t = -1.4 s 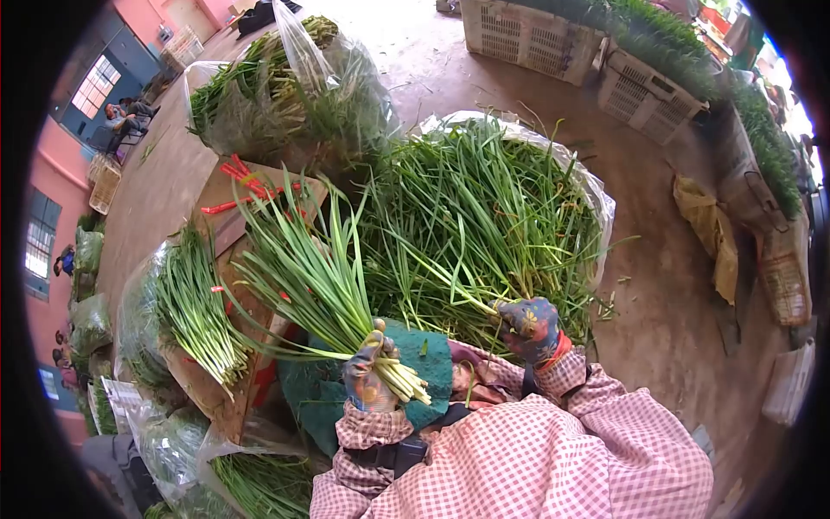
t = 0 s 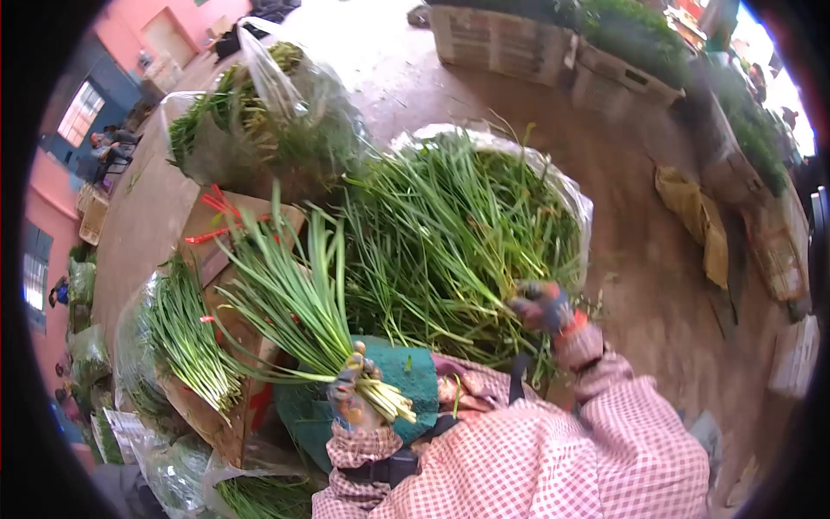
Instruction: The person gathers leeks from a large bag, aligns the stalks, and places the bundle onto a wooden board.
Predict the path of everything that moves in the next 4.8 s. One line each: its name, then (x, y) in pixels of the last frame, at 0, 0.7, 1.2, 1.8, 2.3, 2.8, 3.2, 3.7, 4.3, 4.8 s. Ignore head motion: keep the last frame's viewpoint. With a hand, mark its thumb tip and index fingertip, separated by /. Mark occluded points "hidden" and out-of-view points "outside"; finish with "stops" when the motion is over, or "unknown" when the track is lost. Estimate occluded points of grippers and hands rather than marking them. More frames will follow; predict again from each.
bundle of green leeks: (311, 318) (293, 337) (275, 309) (294, 310) (298, 303) (346, 286) (302, 299) (296, 306) (328, 369) (338, 367)
loose leek stalk: (472, 283) (445, 325) hidden hidden hidden hidden hidden hidden hidden hidden
left hand: (341, 358)/(346, 342) (336, 366)/(335, 352) (310, 350)/(342, 337) (348, 389)/(356, 354) (318, 394)/(302, 369) (350, 396)/(324, 373) (334, 388)/(317, 359) (343, 413)/(318, 380) (346, 447)/(331, 421) (359, 447)/(343, 425)
right hand: (513, 300)/(513, 298) (488, 338)/(495, 332) (503, 279)/(493, 262) (349, 445)/(318, 404) (302, 370)/(281, 362) (335, 340)/(321, 338) (296, 358)/(292, 345) (307, 351)/(290, 348) (443, 200)/(434, 188) (349, 332)/(367, 328)

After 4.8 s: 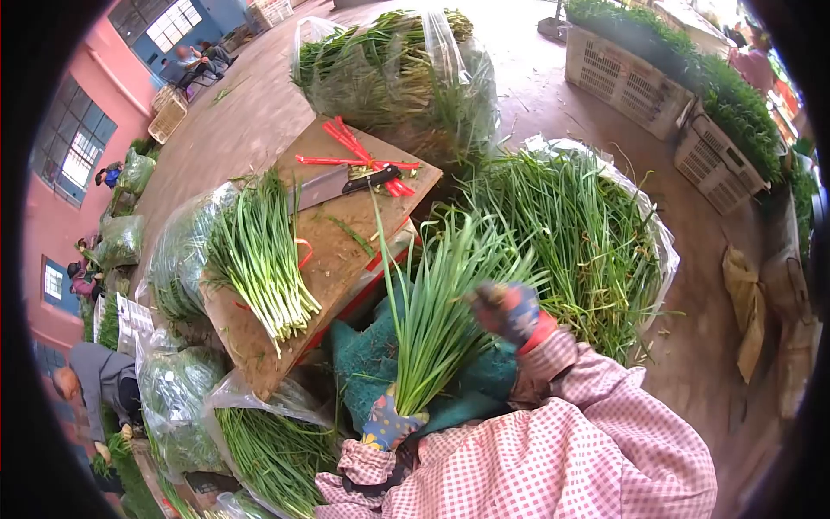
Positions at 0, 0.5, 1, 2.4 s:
bundle of green leeks: (434, 331) (434, 336) (441, 344) (446, 366)
left hand: (427, 415)/(416, 388) (420, 422)/(413, 396) (405, 414)/(414, 415) (401, 443)/(393, 422)
right hand: (470, 300)/(486, 300) (607, 245)/(610, 227) (495, 272)/(494, 251) (594, 186)/(592, 184)

